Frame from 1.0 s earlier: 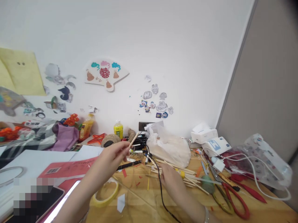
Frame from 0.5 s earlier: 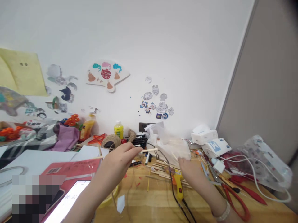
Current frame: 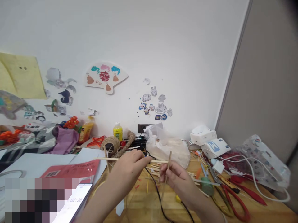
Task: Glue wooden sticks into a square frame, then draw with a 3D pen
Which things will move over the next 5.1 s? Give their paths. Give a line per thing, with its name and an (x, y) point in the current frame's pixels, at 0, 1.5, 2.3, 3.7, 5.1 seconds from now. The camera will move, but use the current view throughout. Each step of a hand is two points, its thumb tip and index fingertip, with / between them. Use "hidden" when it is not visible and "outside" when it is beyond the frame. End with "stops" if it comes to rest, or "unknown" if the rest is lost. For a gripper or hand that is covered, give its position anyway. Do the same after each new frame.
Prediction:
joined wooden sticks with twine: (133, 160) (143, 163) (143, 161) (149, 156) (140, 168)
single wooden stick: (165, 180) (162, 182) (163, 181) (174, 185) (170, 193)
left hand: (141, 161)/(150, 159) (136, 151)/(136, 142) (123, 159)/(112, 168) (133, 157)/(127, 168) (144, 156)/(146, 151)
right hand: (167, 169)/(163, 173) (168, 163)/(160, 160) (169, 161)/(161, 161) (175, 153)/(166, 158) (168, 163)/(162, 178)

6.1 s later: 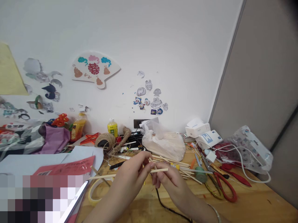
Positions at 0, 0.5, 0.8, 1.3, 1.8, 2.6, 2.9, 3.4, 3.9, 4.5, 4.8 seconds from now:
yellow hot glue gun: (174, 167) (174, 167) (174, 167) (174, 167) (169, 168) (174, 155) (169, 163) (165, 164) (164, 164) (164, 164) (163, 162)
joined wooden sticks with twine: (129, 174) (128, 173) (128, 173) (122, 174) (118, 168) (114, 167) (120, 170) stops
single wooden stick: (162, 185) (163, 190) (165, 193) (161, 190) (155, 189) (151, 182) (153, 190) (152, 192) (150, 192) stops
left hand: (152, 163)/(152, 166) (150, 162)/(150, 165) (151, 163)/(152, 164) (148, 163)/(148, 169) (142, 156)/(140, 165) (136, 153)/(133, 159) (142, 156)/(137, 163) stops
right hand: (157, 171)/(150, 180) (153, 171)/(149, 180) (155, 172)/(149, 179) (152, 174)/(143, 177) (168, 170)/(172, 164) (173, 160)/(177, 147) (171, 171)/(177, 151) (170, 173)/(176, 154) (171, 173)/(176, 154) (171, 174)/(177, 155) (167, 170)/(171, 153)

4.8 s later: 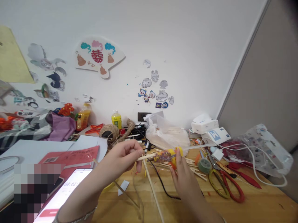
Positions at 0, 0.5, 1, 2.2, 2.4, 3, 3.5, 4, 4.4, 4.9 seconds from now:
yellow hot glue gun: (169, 157) (167, 163) stops
joined wooden sticks with twine: (124, 162) (127, 161) (129, 165) (142, 153) (139, 143) (142, 146) stops
single wooden stick: (153, 188) (156, 187) (161, 184) (181, 153) (174, 156) (169, 160) stops
left hand: (145, 150)/(140, 157) (147, 150)/(142, 157) (153, 151)/(152, 156) (143, 150)/(143, 158) (135, 143)/(133, 153) (141, 145)/(140, 150) (140, 146)/(141, 149) (140, 145)/(142, 149) (141, 146)/(143, 149) (143, 145)/(144, 149)
right hand: (171, 165)/(176, 148) (170, 169)/(167, 159) (158, 183)/(152, 185) (178, 138)/(177, 137) (173, 141)/(167, 144) (166, 145)/(162, 149) (167, 149)/(163, 155) stops

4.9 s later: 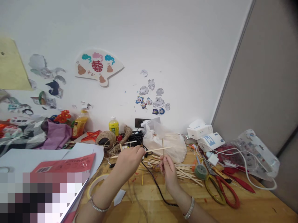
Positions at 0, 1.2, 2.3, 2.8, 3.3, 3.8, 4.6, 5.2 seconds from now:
left hand: (140, 152)/(141, 156) (141, 151)/(141, 156) (141, 152)/(142, 157) (143, 152)/(144, 158) (144, 151)/(145, 156) (146, 151)/(144, 156) (145, 151)/(144, 156) (142, 151)/(143, 155)

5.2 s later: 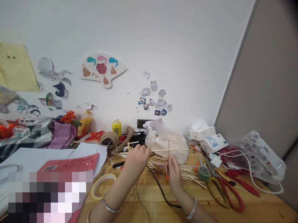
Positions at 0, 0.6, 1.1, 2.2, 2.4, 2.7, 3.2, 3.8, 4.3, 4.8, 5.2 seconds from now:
left hand: (144, 151)/(146, 155) (146, 151)/(145, 156) (145, 153)/(147, 156) (151, 150)/(146, 155) stops

